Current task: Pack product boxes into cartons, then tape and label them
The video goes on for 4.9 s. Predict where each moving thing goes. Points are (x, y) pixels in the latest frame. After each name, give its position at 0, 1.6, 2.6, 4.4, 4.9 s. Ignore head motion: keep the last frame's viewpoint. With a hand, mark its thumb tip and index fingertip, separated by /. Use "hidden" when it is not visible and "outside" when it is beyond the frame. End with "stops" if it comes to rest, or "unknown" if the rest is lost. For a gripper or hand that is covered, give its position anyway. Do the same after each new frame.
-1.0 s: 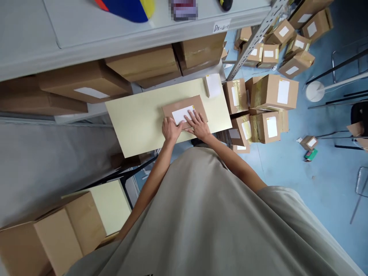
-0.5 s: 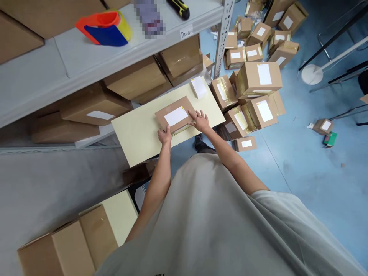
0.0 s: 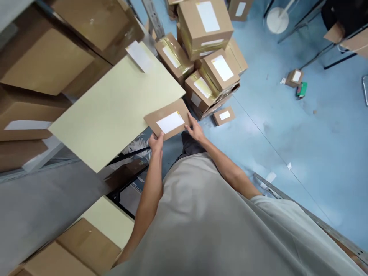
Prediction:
green and pink product box: hidden hidden (225, 208) (216, 182) (220, 194)
left hand: (163, 132)/(160, 131) (222, 139)/(220, 136) (214, 193)/(218, 187) (211, 178)/(212, 177) (213, 186)/(213, 186)
right hand: (185, 125)/(188, 113) (231, 146)/(235, 144) (209, 199)/(211, 203) (215, 183)/(218, 184) (222, 196)/(224, 195)

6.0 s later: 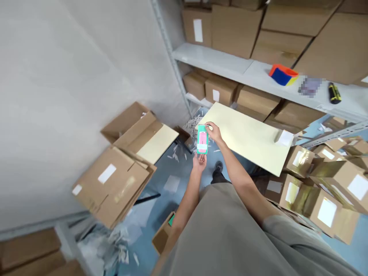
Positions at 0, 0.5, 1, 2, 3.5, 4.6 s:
green and pink product box: (202, 140) (231, 101) (246, 94) (242, 93) (243, 92) (227, 98)
left hand: (197, 153)/(200, 151) (226, 114)/(227, 114) (234, 105)/(234, 102) (234, 105)/(234, 104) (235, 103)/(233, 102) (216, 96)/(214, 98)
right hand: (207, 127)/(203, 126) (233, 87)/(233, 86) unknown

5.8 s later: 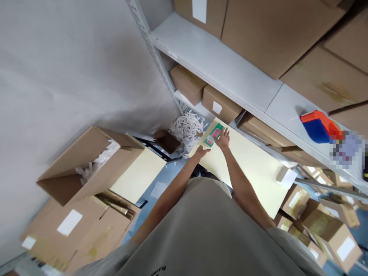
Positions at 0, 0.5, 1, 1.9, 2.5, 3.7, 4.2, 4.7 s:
long brown folding carton: (69, 228) (69, 228) (69, 228) (65, 246) (164, 187) (251, 166) (256, 168) (258, 167)
left hand: (213, 147)/(209, 145) (170, 162)/(162, 159) unknown

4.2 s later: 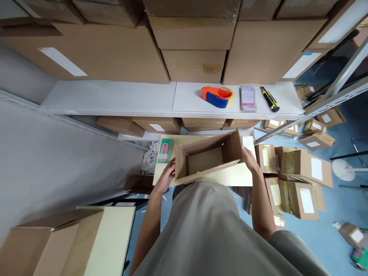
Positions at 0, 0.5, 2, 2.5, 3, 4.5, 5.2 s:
orange and blue tape dispenser: (217, 97) (217, 97) (217, 97) (217, 97) (217, 97) (203, 156) (195, 180)
right hand: (242, 146)/(234, 145) (232, 147)/(232, 139) (225, 154)/(227, 151) (230, 151)/(220, 154) (230, 150)/(228, 146) (196, 169)/(198, 164) (196, 195)/(201, 183)

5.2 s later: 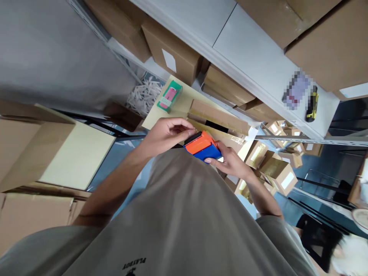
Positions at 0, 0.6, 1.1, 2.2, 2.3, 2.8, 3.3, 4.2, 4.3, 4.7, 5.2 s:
long brown folding carton: (219, 127) (219, 127) (219, 127) (211, 129) (211, 129) (211, 127) (209, 127) (208, 127) (210, 127) (221, 127) (221, 127)
orange and blue tape dispenser: (204, 146) (216, 141) (228, 130) (223, 126) (224, 126) (230, 129) (276, 149) (251, 148) (251, 145) (268, 109) (271, 59)
left hand: (198, 133)/(191, 132) (186, 113)/(185, 118) (176, 107)/(174, 111) (188, 114)/(183, 116) (188, 114)/(182, 116) (191, 113)/(187, 113) (190, 112)/(185, 111) (193, 113)/(185, 106) (197, 110)/(190, 102) (270, 121)/(274, 111) (276, 89)/(288, 68)
right hand: (203, 161)/(208, 151) (212, 145)/(217, 142) (219, 130)/(232, 134) (220, 130)/(229, 135) (220, 130)/(229, 136) (225, 133)/(233, 136) (277, 150)/(281, 151) (248, 149)/(248, 150) (250, 147)/(251, 149) (268, 120)/(270, 116) (269, 68)/(272, 57)

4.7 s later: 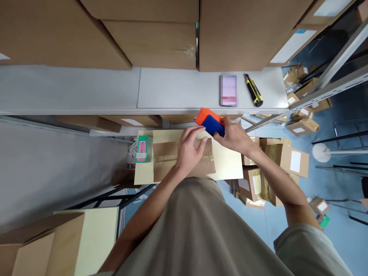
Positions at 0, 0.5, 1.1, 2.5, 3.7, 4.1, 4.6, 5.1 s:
long brown folding carton: (184, 159) (184, 159) (184, 159) (179, 159) (185, 153) (186, 166) (125, 223) outside
orange and blue tape dispenser: (210, 123) (186, 84) (191, 82) (191, 82) (191, 82) (191, 82) (191, 82) hidden
left hand: (207, 140)/(206, 129) (205, 104)/(199, 85) (199, 112)/(189, 93) (155, 162)/(153, 159) (156, 163)/(155, 161) (163, 186)/(153, 172) (119, 250)/(96, 248) outside
right hand: (214, 133)/(218, 125) (189, 92)/(188, 81) (226, 90)/(227, 75) (206, 155)/(213, 163) (210, 163)/(211, 167) (206, 165)/(208, 167) (143, 210)/(155, 206) (42, 275)/(73, 248)

